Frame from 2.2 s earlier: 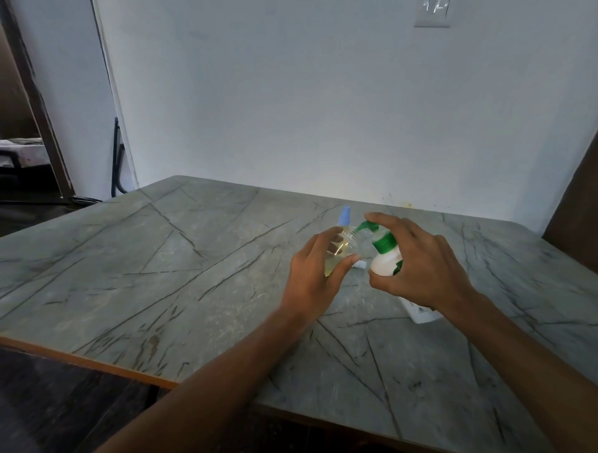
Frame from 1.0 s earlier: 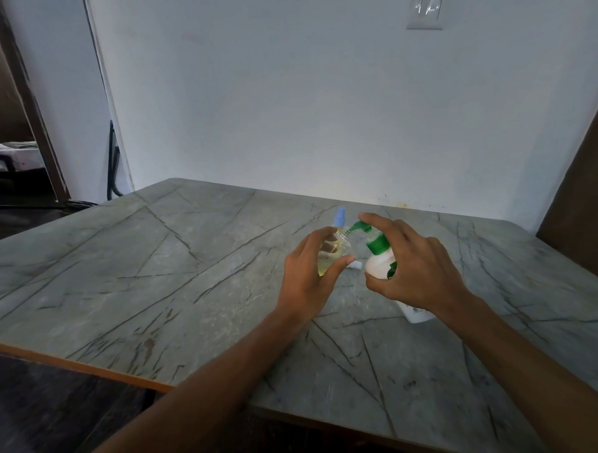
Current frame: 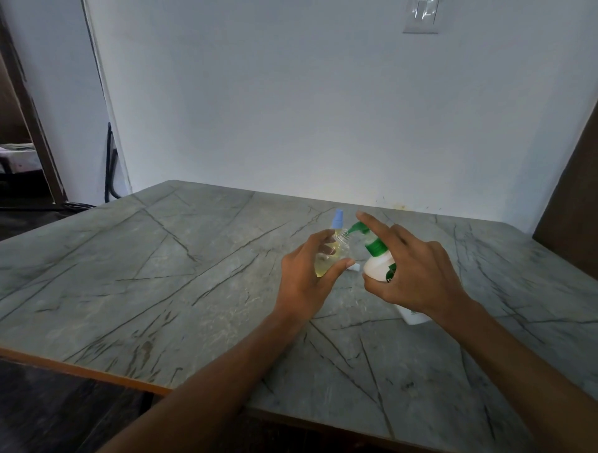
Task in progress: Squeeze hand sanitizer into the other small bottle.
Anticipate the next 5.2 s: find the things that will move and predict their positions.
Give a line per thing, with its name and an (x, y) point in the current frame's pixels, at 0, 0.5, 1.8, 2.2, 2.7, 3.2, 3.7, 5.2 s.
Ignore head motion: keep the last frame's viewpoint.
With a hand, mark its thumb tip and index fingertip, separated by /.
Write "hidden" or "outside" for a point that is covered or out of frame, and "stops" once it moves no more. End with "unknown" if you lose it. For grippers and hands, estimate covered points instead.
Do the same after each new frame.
right hand: (363, 277)/(365, 215) (365, 281)/(366, 224) (364, 279)/(365, 225) (365, 278)/(362, 219) (362, 278)/(362, 219) (363, 279)/(368, 227) (364, 277)/(366, 210) (362, 278)/(364, 211)

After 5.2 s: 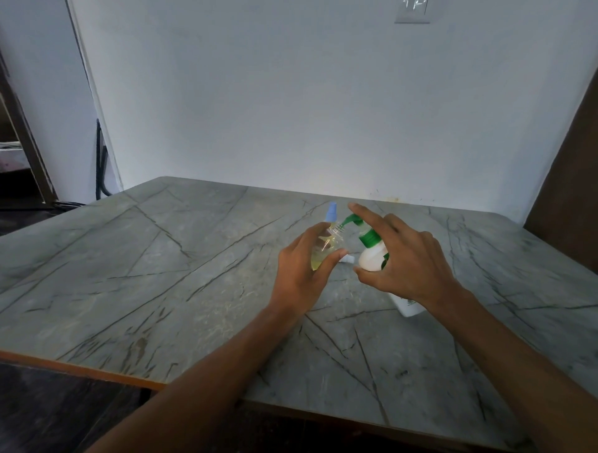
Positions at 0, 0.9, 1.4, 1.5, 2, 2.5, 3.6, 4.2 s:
right hand: (356, 270)/(357, 203) (358, 269)/(358, 212) (357, 269)/(357, 209) (358, 269)/(358, 209) (357, 267)/(365, 218) (353, 267)/(360, 204) (358, 268)/(359, 208) (358, 270)/(356, 211)

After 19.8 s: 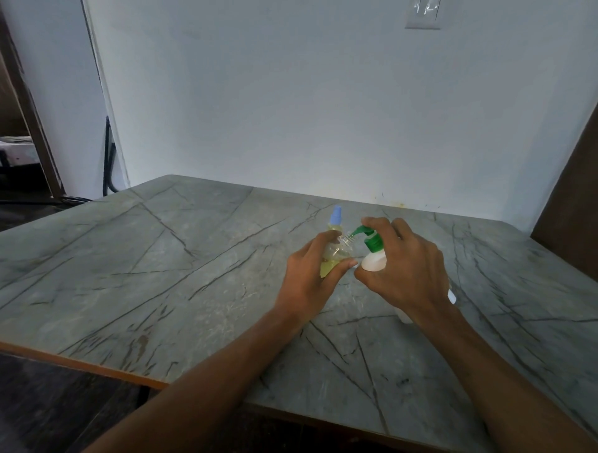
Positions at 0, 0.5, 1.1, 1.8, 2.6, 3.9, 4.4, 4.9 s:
right hand: (352, 270)/(368, 223) (354, 268)/(364, 203) (352, 269)/(363, 217) (353, 267)/(364, 206) (355, 271)/(366, 221) (355, 271)/(369, 222) (359, 269)/(366, 207) (355, 273)/(364, 216)

